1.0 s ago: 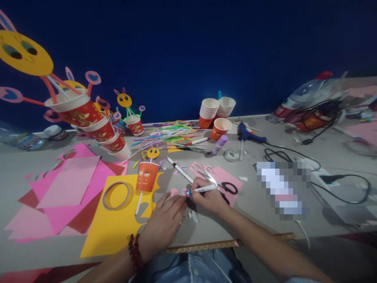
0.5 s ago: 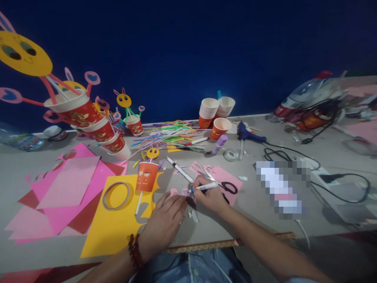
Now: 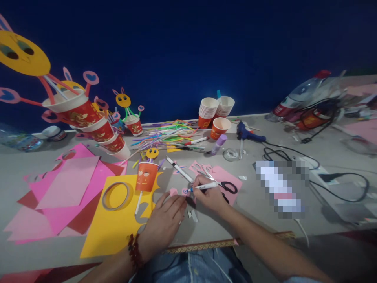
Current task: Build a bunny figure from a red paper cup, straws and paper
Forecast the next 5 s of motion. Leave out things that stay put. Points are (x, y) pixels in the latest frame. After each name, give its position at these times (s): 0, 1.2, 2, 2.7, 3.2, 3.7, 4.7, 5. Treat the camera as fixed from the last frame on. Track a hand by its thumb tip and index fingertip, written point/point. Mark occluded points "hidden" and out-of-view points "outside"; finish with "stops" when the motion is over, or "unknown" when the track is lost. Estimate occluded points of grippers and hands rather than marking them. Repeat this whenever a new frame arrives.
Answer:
white marker with blue tip: (203, 186) (202, 188) (202, 188) (205, 186) (209, 185) (203, 184) (188, 188) (187, 188)
left hand: (184, 216)/(189, 203) (185, 216)/(188, 203) (184, 216)/(188, 203) (184, 216)/(189, 203) (182, 214)/(188, 205) (171, 217)/(176, 206) stops
right hand: (196, 189)/(196, 193) (194, 190)/(194, 194) (194, 191)/(194, 194) (196, 189)/(197, 192) (197, 184)/(198, 187) (193, 184)/(194, 186) (177, 190)/(180, 193) (177, 190)/(180, 194)

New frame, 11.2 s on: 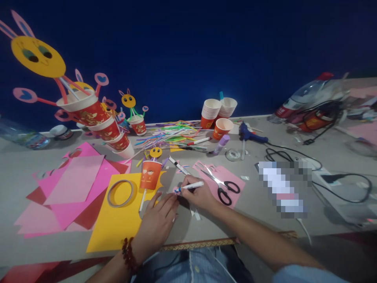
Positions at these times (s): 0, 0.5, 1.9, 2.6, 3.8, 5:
white marker with blue tip: (191, 186) (191, 186) (193, 185) (224, 189) (219, 213) (189, 153)
left hand: (176, 213)/(180, 203) (177, 213)/(180, 203) (177, 213)/(181, 202) (179, 208)/(183, 207) (201, 224)/(196, 227) (179, 204)/(181, 205)
right hand: (182, 189)/(185, 192) (182, 189)/(185, 192) (185, 188)/(187, 191) (211, 188)/(213, 193) (207, 214)/(210, 220) (188, 177)/(189, 176)

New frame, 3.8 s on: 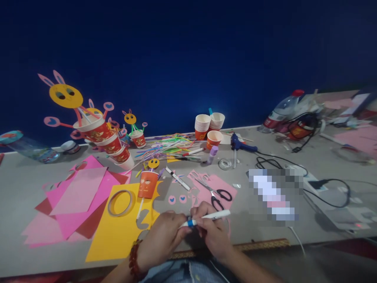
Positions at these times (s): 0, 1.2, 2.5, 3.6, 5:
white marker with blue tip: (207, 218) (182, 163) stops
roll of double-sided tape: (121, 203) (121, 203) (121, 203) (121, 203) (177, 202)
left hand: (190, 227)/(187, 233) (173, 211)/(175, 213) (181, 210)/(183, 207) (120, 215)/(118, 213) (175, 212)/(178, 211)
right hand: (196, 218)/(199, 225) (182, 186)/(183, 184) (182, 208)/(185, 198) (188, 203)/(188, 199) (188, 203)/(182, 192)

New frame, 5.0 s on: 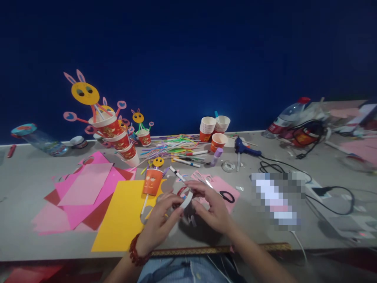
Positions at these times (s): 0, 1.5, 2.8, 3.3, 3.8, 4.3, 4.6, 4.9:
roll of double-sided tape: (183, 199) (182, 190) (181, 219) stops
left hand: (181, 208)/(184, 207) (185, 203)/(190, 199) (178, 236)/(182, 240) (178, 206)/(180, 199) (187, 199)/(186, 194) (185, 199)/(184, 202) stops
right hand: (194, 201)/(188, 189) (192, 201)/(195, 196) (188, 199)/(179, 185) (192, 202)/(181, 181) (193, 202)/(193, 181) (192, 200)/(187, 180) (194, 197)/(195, 195) (191, 197)/(193, 200)

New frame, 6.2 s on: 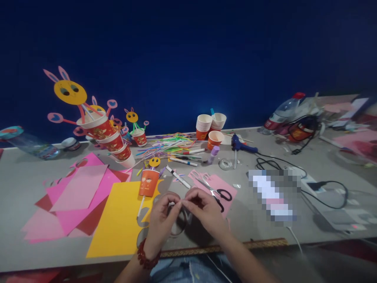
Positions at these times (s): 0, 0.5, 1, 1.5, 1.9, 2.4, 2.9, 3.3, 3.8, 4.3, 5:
pink paper circle with blue heart: (181, 202) (183, 199) (182, 199) (186, 212) (187, 217) (187, 198) (186, 199) (186, 199) hidden hidden hidden
roll of double-sided tape: (175, 221) (175, 221) (175, 221) (175, 221) (175, 221) (175, 221) (175, 221) (176, 217) (178, 208) (177, 202) (176, 199)
left hand: (180, 202)/(181, 204) (172, 199)/(176, 197) (179, 201)/(180, 200) (177, 214)/(183, 216) (178, 217)/(184, 217) (170, 199)/(172, 192) (170, 197)/(173, 197) (175, 233)/(176, 234) (176, 224)/(181, 216) (181, 218)/(186, 203) (181, 215)/(187, 199)
right hand: (184, 200)/(187, 204) (185, 197)/(183, 198) (187, 197)/(184, 197) (196, 216)/(190, 219) (193, 214)/(186, 216) (188, 198)/(186, 192) (188, 205)/(185, 206) (193, 214)/(189, 216) (188, 221)/(185, 218) (192, 216)/(187, 212) (191, 213)/(188, 216)

